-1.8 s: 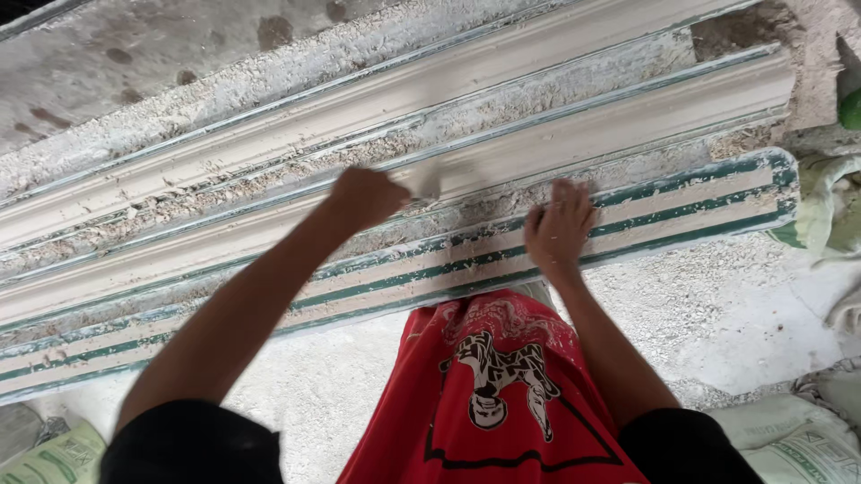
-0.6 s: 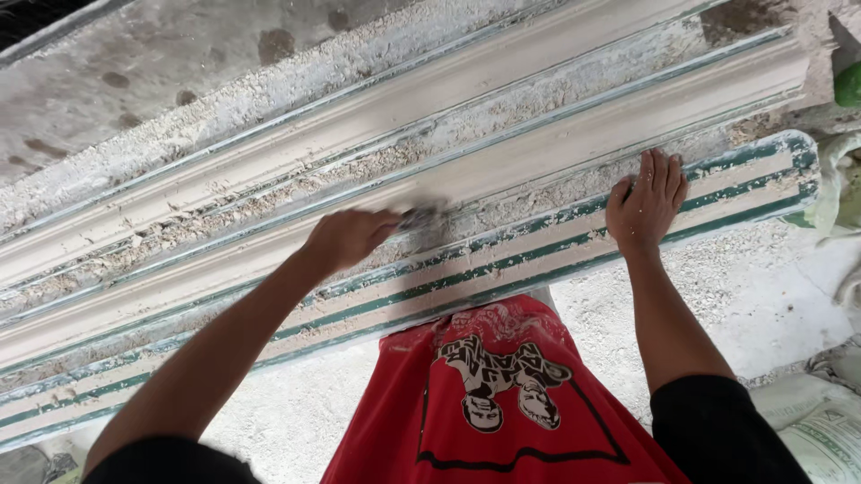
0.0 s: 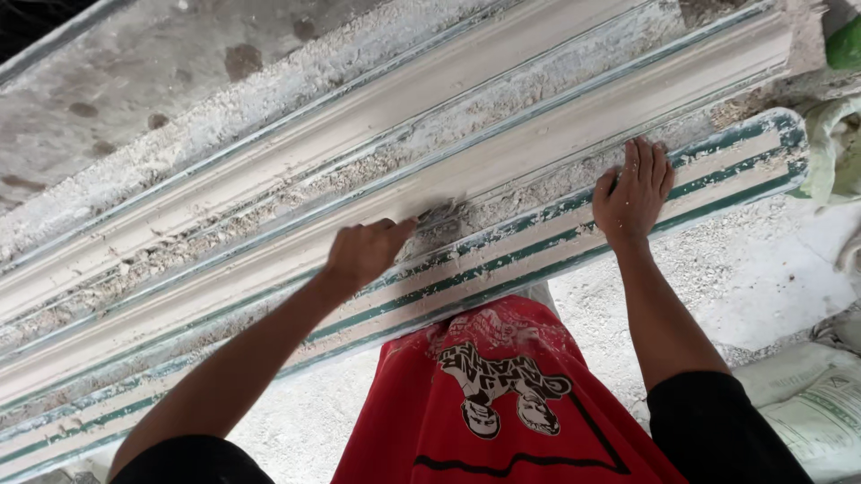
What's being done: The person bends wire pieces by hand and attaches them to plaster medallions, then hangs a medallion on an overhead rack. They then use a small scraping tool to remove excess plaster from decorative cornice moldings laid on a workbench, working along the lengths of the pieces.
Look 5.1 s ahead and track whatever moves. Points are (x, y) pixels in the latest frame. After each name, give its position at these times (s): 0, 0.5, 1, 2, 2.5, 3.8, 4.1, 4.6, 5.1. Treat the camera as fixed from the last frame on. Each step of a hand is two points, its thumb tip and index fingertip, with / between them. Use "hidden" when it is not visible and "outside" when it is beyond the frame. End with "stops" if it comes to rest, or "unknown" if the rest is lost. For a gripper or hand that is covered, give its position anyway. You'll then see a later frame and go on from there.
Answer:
small metal scraper: (429, 215) (458, 208) (546, 199) (707, 126) (709, 122) hidden (441, 207) (475, 199) (474, 201)
left hand: (399, 235)/(407, 222) (429, 236)/(443, 215) (530, 228)/(543, 209) (705, 156)/(707, 135) (702, 156)/(708, 129) (451, 188)/(444, 194) (417, 229)/(422, 217) (445, 211)/(459, 201) (441, 217)/(460, 196)
right hand: (614, 168)/(630, 142) (617, 171)/(634, 143) (615, 171)/(633, 143) (783, 100)/(787, 78) (783, 67)/(738, 74) (671, 132)/(695, 108) (673, 137)/(693, 113) (674, 133)/(691, 112) (672, 140)/(692, 119)

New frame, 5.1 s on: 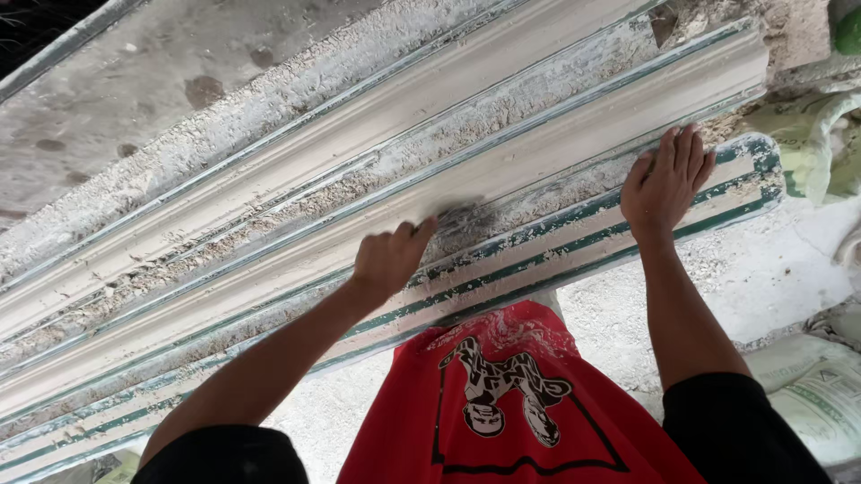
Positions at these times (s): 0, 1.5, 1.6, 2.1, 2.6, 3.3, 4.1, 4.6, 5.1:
small metal scraper: (448, 219) (479, 208) (480, 208) (492, 203) (524, 186) (585, 150) (684, 111) (710, 111) (627, 155)
left hand: (415, 236)/(433, 214) (449, 235)/(465, 211) (450, 233)/(468, 207) (464, 231)/(483, 204) (496, 211)/(515, 186) (549, 177)/(569, 154) (649, 136)/(661, 113) (664, 141)/(673, 124) (602, 199)/(600, 164)
right hand: (651, 154)/(673, 130) (653, 158)/(668, 132) (650, 159)/(667, 135) (652, 158)/(669, 133) (649, 157)/(669, 135) (662, 156)/(664, 134) (701, 124)/(715, 101) (695, 124)/(694, 129) (760, 168)/(775, 139)

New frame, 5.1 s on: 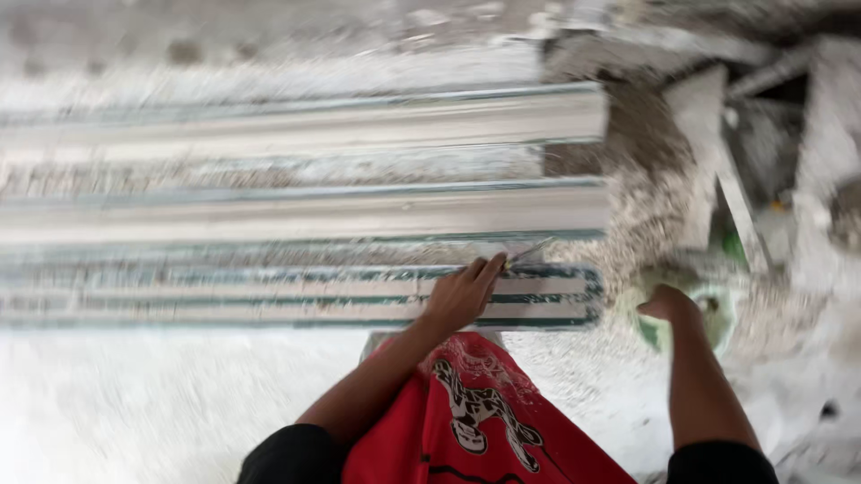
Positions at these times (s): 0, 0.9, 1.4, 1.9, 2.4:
small metal scraper: (518, 255) (141, 430) (54, 413) outside outside
left hand: (489, 283)/(496, 254) (146, 443)/(160, 437) (52, 427)/(87, 415) outside outside
right hand: (623, 311)/(642, 294) (176, 319)/(191, 317) (66, 329)/(90, 327) outside outside

